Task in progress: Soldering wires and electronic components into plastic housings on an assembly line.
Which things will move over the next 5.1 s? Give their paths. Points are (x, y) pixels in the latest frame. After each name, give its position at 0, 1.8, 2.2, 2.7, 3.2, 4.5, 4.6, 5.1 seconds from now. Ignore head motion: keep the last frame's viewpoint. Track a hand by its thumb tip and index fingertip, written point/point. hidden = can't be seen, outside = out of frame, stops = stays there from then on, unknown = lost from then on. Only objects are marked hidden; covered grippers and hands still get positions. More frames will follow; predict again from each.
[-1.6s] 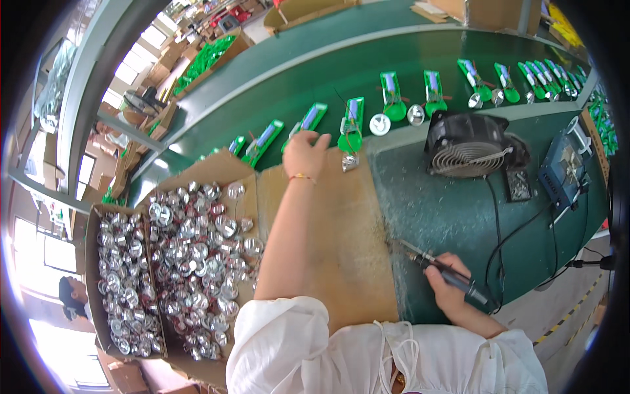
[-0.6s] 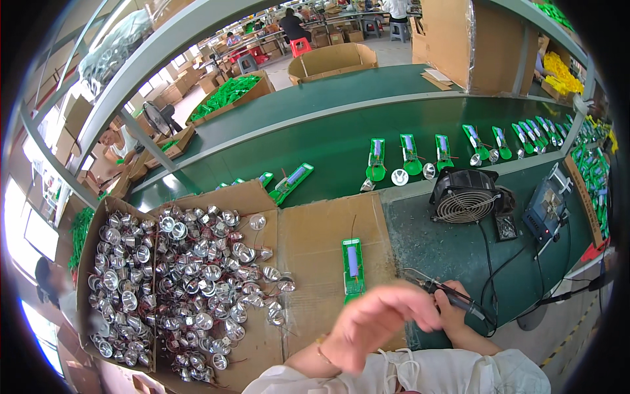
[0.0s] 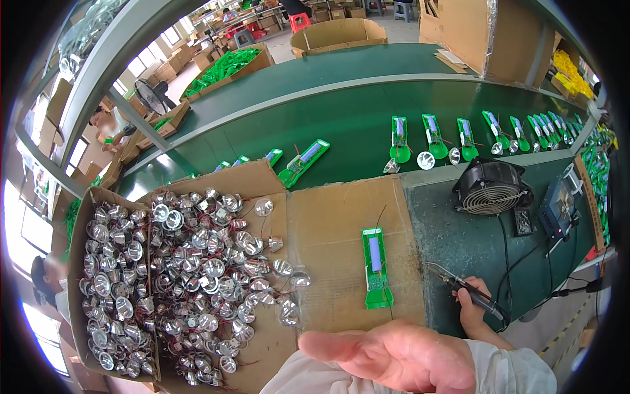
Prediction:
silver reflector with wires: (300, 280) (300, 280) (300, 280) (300, 280) (300, 280) hidden hidden (326, 306)
left hand: (302, 334)/(469, 370) (334, 346)/outside (330, 372)/outside (367, 352)/(475, 375) (434, 343)/(484, 363) (310, 271)/(299, 263) (309, 274)/(303, 270) (331, 300)/(321, 288)

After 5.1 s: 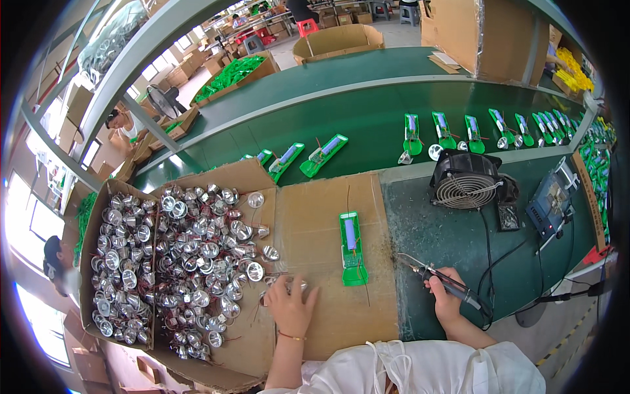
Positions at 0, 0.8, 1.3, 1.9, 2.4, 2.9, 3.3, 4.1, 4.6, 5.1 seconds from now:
soldering iron: (446, 282) (432, 288) (443, 294) (421, 283) (420, 284) (423, 284) (421, 281) (438, 281) (441, 276) (444, 282)
green plastic housing with battery: (351, 248) (351, 248) (351, 248) (351, 248) (351, 248) (351, 248) (351, 248) (351, 248) (378, 172) (403, 139)
green plastic housing with battery: (324, 156) (324, 156) (324, 156) (324, 156) (324, 156) (324, 156) (324, 156) (324, 156) (324, 156) (357, 153)
silver reflector with wires: (298, 286) (316, 295) (329, 302) hidden hidden hidden hidden hidden hidden (388, 158)
left hand: (312, 286)/(302, 274) (314, 309)/(310, 301) (333, 284)/(331, 283) (351, 273)/(347, 275) (353, 272)/(348, 276) (352, 270)/(348, 274) (351, 268)/(346, 274) (349, 269)/(342, 276) (367, 192)/(363, 197) (352, 174)/(345, 155)
right hand: (432, 276)/(433, 275) (418, 280)/(417, 276) (425, 291)/(428, 283) (399, 279)/(403, 275) (400, 281)/(407, 276) (402, 281)/(407, 276) (397, 278)/(403, 274) (424, 276)/(426, 274) stops

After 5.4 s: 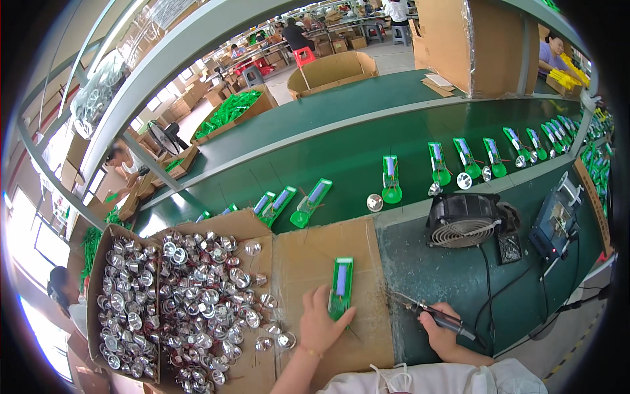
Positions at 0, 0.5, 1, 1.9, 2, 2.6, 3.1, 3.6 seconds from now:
soldering iron: (440, 317) (443, 315) (446, 314) (447, 315) (448, 316) (407, 337) (407, 330) (404, 335)
green plastic housing with battery: (342, 288) (341, 306) stops
silver reflector with wires: (285, 341) (281, 335) (313, 332) (295, 330) (301, 329) (330, 350) stops
left hand: (347, 307)/(324, 285) (302, 341)/(292, 330) (313, 334)/(310, 319) (311, 334)/(310, 332) (312, 333)/(310, 331) (334, 327)/(330, 328) (333, 327)/(331, 327) (326, 333)/(314, 327)
right hand: (422, 313)/(426, 311) (424, 309)/(428, 307) (426, 307)/(429, 305) (431, 308)/(433, 305) (432, 309)/(434, 305) (386, 335)/(391, 329) (386, 326)/(391, 324) (384, 333)/(387, 330)

